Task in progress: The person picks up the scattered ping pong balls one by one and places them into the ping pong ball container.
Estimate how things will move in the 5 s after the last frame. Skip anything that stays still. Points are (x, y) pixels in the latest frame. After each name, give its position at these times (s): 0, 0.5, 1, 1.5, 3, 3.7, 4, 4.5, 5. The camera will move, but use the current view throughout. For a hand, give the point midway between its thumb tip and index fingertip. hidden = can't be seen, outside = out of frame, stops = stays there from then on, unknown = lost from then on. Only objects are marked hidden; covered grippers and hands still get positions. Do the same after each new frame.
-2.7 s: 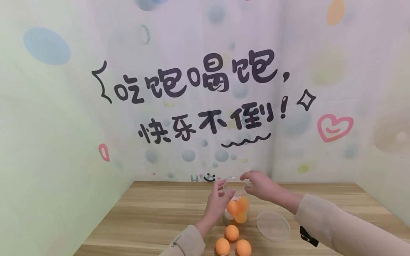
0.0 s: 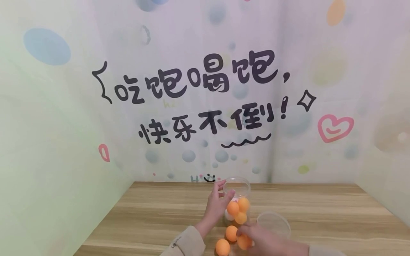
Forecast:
orange ping pong ball: (245, 241) (245, 223) (247, 210) (245, 190) (235, 194) stops
right hand: (235, 244) (242, 226) (244, 211) (242, 192) (241, 186) (241, 187) (239, 191) stops

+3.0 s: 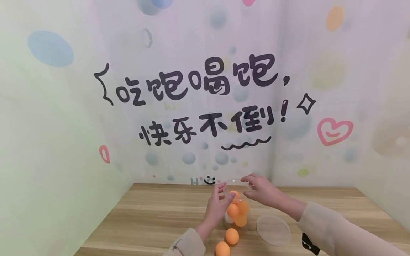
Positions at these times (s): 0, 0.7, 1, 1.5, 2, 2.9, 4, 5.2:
orange ping pong ball: (222, 250) (222, 250) (222, 250) (222, 250) (222, 250) (221, 248) (220, 200) (243, 202)
left hand: (229, 187) (230, 187) (230, 187) (229, 187) (228, 187) (225, 247) (224, 199) (231, 195)

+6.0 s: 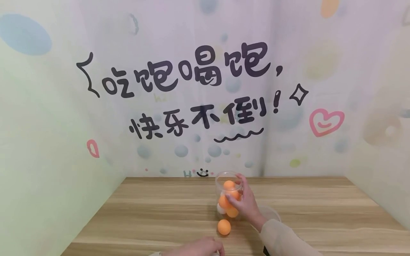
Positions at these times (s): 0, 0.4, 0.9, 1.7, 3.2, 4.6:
white ping pong ball: (216, 254) (214, 252) (213, 225) (210, 202) (222, 176) (222, 186)
left hand: outside outside (217, 227) (214, 204) (225, 175) (227, 226)

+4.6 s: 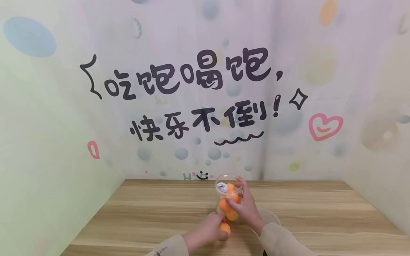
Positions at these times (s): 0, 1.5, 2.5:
orange ping pong ball: (224, 230) (211, 210) (224, 178)
left hand: (227, 229) (212, 210) (225, 177)

